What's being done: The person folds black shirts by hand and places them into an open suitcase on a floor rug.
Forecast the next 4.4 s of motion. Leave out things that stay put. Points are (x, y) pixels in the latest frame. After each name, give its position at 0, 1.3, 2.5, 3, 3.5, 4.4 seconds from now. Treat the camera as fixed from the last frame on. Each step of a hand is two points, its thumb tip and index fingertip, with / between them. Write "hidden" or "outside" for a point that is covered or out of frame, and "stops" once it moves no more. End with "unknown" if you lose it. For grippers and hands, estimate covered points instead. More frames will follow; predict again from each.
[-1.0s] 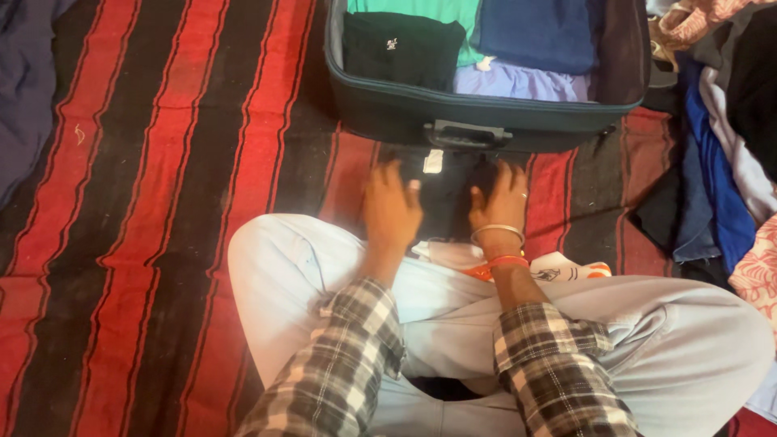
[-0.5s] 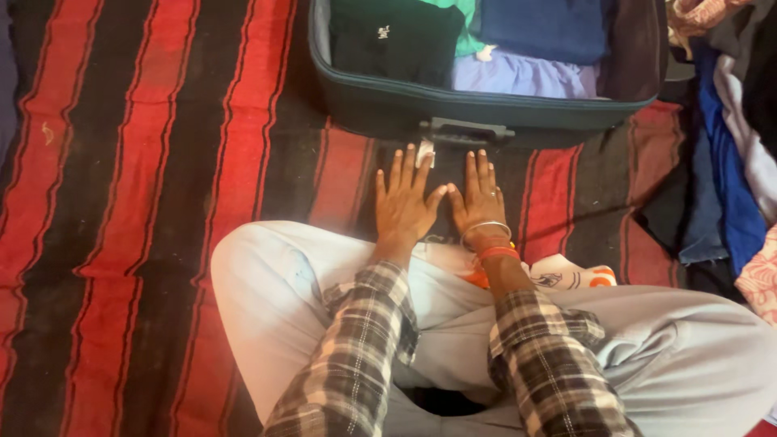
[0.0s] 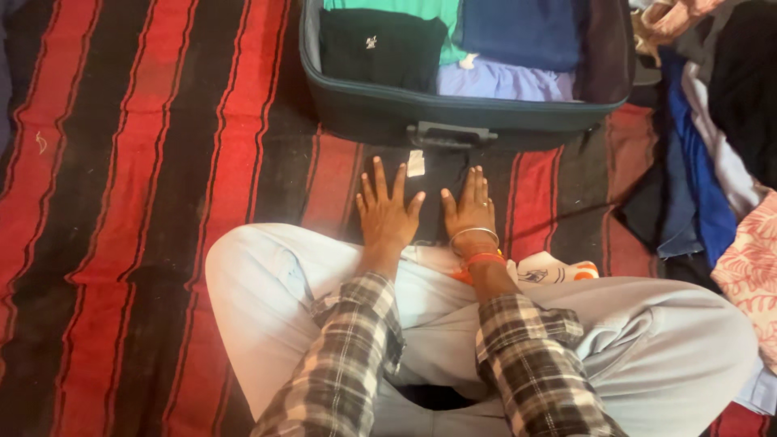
folded black shirt with white tag: (427, 197) (437, 206) (433, 207) (440, 208) (529, 78) (536, 87)
left hand: (422, 193)/(401, 162) (410, 191)/(389, 169) (412, 213)/(382, 182) (404, 197)/(390, 177) (480, 95)/(454, 70) (500, 115)/(500, 95)
right hand: (446, 190)/(476, 165) (467, 199)/(495, 173) (464, 207)/(485, 194) (471, 209)/(492, 197) (573, 108)/(623, 66) (580, 113)/(604, 69)

